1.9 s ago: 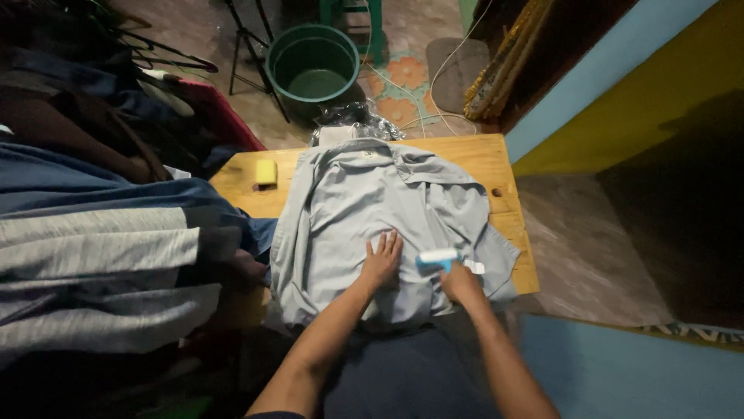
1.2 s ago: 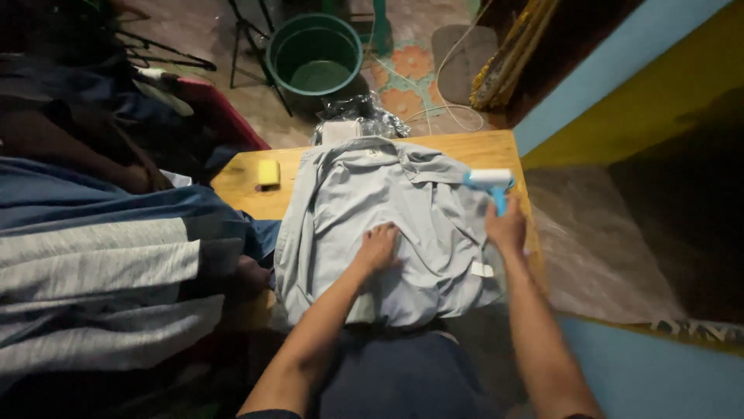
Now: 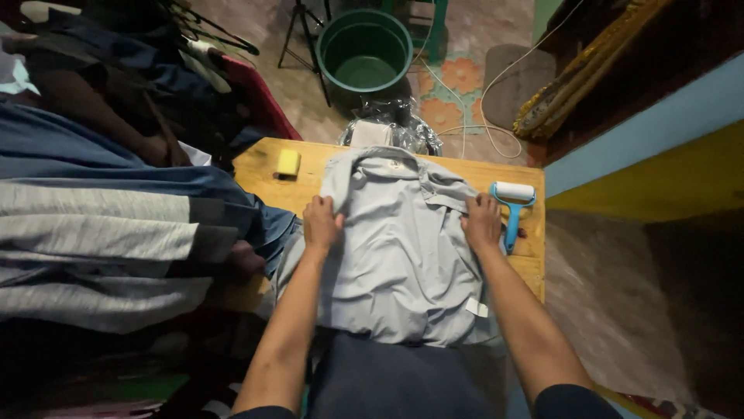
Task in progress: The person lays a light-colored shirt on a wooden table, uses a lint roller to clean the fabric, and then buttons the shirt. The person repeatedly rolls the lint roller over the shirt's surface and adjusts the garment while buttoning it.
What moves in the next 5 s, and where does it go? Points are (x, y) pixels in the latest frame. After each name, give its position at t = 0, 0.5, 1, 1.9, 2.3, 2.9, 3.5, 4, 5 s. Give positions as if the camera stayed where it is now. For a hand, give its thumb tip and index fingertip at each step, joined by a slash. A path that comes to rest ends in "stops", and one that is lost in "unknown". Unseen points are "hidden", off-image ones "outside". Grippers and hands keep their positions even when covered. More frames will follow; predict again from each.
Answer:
left hand: (341, 216)/(331, 208) (334, 197)/(325, 181) (401, 241)/(402, 225) (401, 211)/(401, 204) (401, 220)/(400, 212) (396, 238)/(396, 233) (398, 226)/(397, 224) (396, 211)/(395, 206) (395, 197)/(393, 185)
right hand: (463, 220)/(468, 205) (459, 210)/(463, 205) (418, 205)/(420, 203) (416, 208)/(417, 205) (410, 216)/(414, 210) (408, 221)/(415, 216) (404, 224)/(409, 218) (403, 222)/(412, 207) (398, 245)/(401, 241)

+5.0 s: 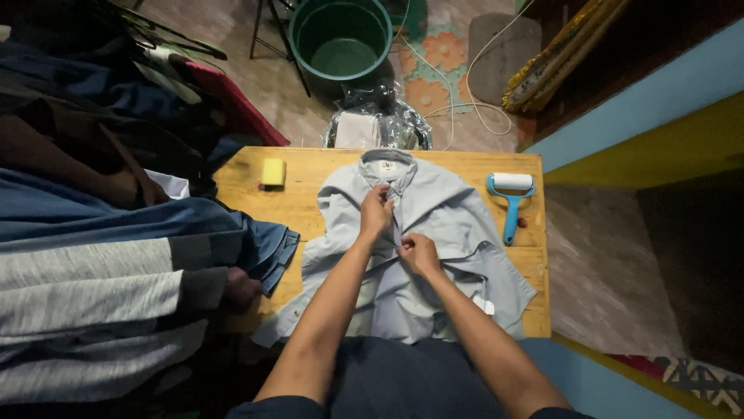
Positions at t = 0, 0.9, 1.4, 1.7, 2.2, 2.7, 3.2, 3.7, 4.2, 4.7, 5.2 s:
left hand: (391, 200)/(388, 187) (401, 245)/(399, 242) (404, 245)/(400, 240) (403, 244)/(401, 240) (400, 234)/(398, 232) (400, 237)/(398, 233) (404, 237)/(400, 234) (403, 239)/(397, 234) (376, 268)/(375, 248) (361, 293)/(359, 274) (386, 296)/(384, 291)
right hand: (399, 249)/(401, 243) (404, 243)/(406, 240) (402, 243)/(402, 241) (403, 247)/(403, 242) (400, 246)/(400, 241) (403, 242)/(404, 237) (409, 239)/(408, 239) (409, 239)/(409, 240) (418, 270)/(425, 254) (456, 269)/(460, 264) (406, 287)/(420, 291)

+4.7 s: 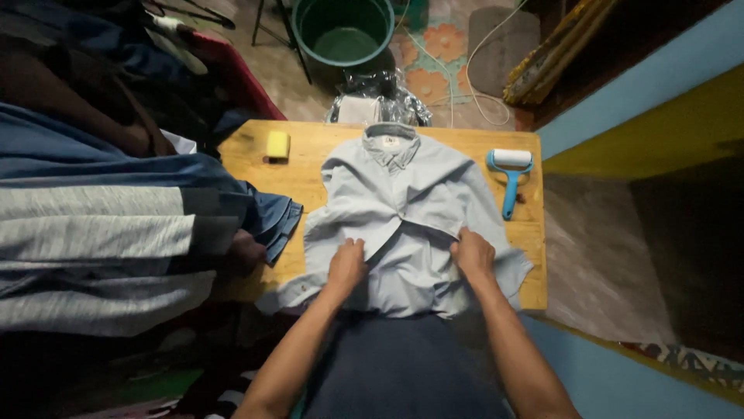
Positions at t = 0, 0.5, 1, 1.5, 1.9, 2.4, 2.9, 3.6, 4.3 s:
left hand: (362, 266)/(360, 248) (386, 271)/(384, 267) (388, 281)/(387, 273) (394, 296)/(386, 286) (391, 286)/(389, 283) (390, 283)/(389, 278) (390, 282)/(390, 278) (388, 281)/(385, 276) (387, 269)/(382, 261)
right hand: (455, 244)/(459, 240) (406, 260)/(420, 265) (406, 262)/(416, 258) (397, 295)/(401, 289) (399, 286)/(399, 285) (396, 284)/(399, 280) (399, 281)/(397, 279) (393, 286)/(394, 284) (402, 266)/(406, 265)

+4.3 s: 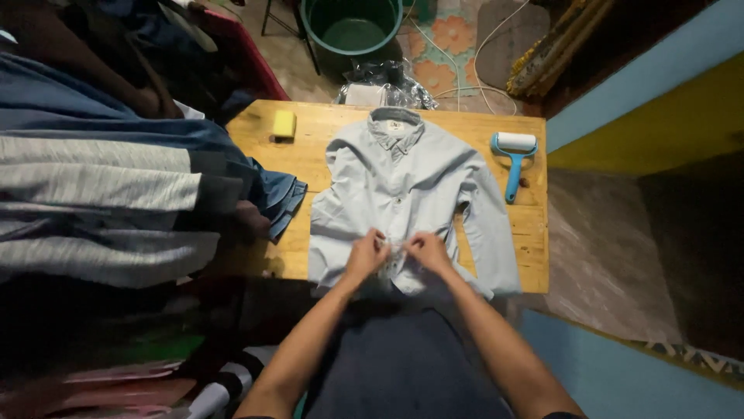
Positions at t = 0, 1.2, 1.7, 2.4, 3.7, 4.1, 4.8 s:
light gray button-up shirt: (396, 207) (397, 173) (397, 175) (396, 182) stops
left hand: (389, 247)/(383, 239) (325, 108)/(311, 91) (383, 245)/(371, 228) (348, 253)/(345, 256) (386, 235)/(385, 234) stops
right hand: (404, 245)/(407, 245) (483, 126)/(507, 105) (409, 239)/(425, 226) (441, 271)/(448, 262) (396, 239)/(399, 235) stops

